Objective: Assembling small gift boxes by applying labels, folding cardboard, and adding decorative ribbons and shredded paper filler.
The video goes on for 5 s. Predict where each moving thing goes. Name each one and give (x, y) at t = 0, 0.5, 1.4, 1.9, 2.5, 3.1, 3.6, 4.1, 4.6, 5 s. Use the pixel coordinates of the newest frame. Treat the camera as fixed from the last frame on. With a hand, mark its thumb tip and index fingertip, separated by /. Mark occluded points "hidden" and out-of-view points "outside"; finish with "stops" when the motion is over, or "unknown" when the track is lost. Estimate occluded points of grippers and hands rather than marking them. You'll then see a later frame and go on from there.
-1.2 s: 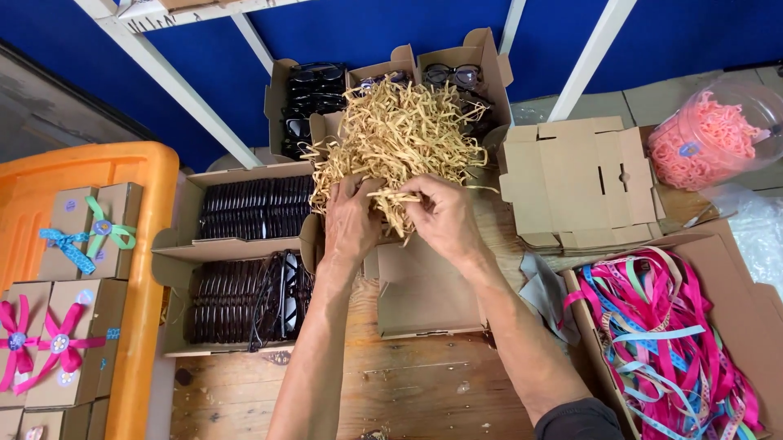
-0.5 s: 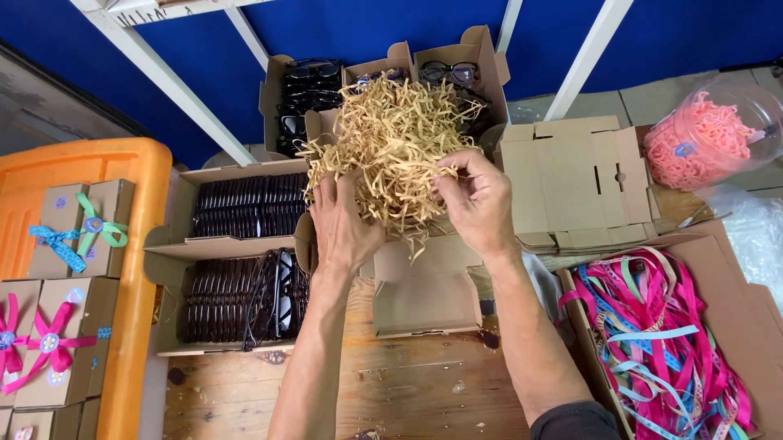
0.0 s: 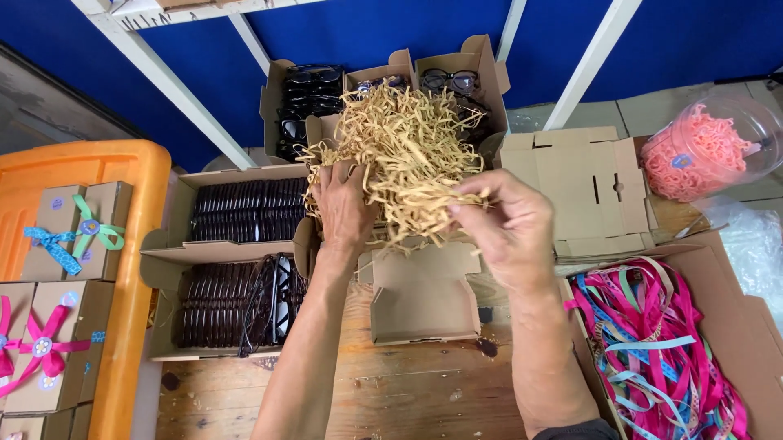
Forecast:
handful of tan shredded paper: (422, 205) (463, 232) (403, 301) (406, 309) (419, 338) (425, 351) (426, 355) stops
left hand: (367, 199)/(367, 178) (373, 194)/(365, 171) (382, 205)/(387, 201) (359, 257)/(372, 232) (402, 341)/(404, 330) (392, 344)/(398, 338) (391, 352)/(407, 342) (394, 356)/(406, 345) (396, 356)/(408, 322) (394, 355)/(394, 314)
right hand: (448, 209)/(451, 197) (505, 227)/(513, 215) (442, 302)/(429, 289) (436, 308)/(427, 291) (438, 336)/(433, 332) (413, 296)/(404, 284) (418, 293)/(408, 265) (405, 222)/(411, 222) (402, 117)/(394, 111) (404, 132)/(396, 122)

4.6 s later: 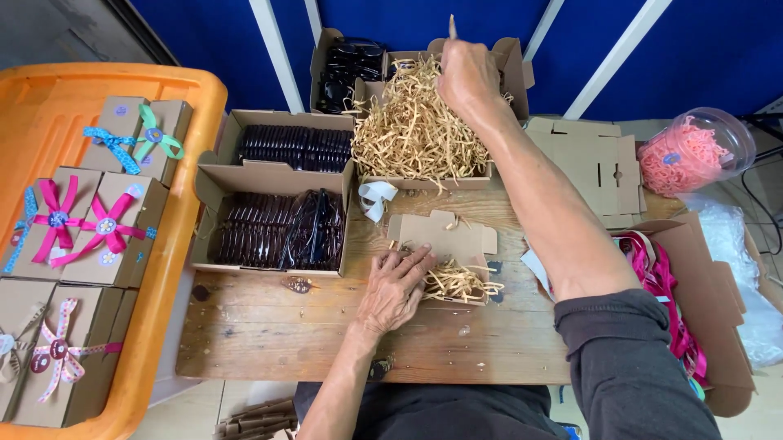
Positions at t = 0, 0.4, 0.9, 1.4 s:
handful of tan shredded paper: (455, 281) (455, 281) (431, 272) (441, 272)
left hand: (418, 283)/(432, 254) (417, 280)/(423, 244) (399, 266)/(408, 243) (398, 271)/(410, 257)
right hand: (451, 78)/(445, 72) (455, 87)/(449, 79) (454, 280)/(447, 269) (470, 266)/(470, 267)

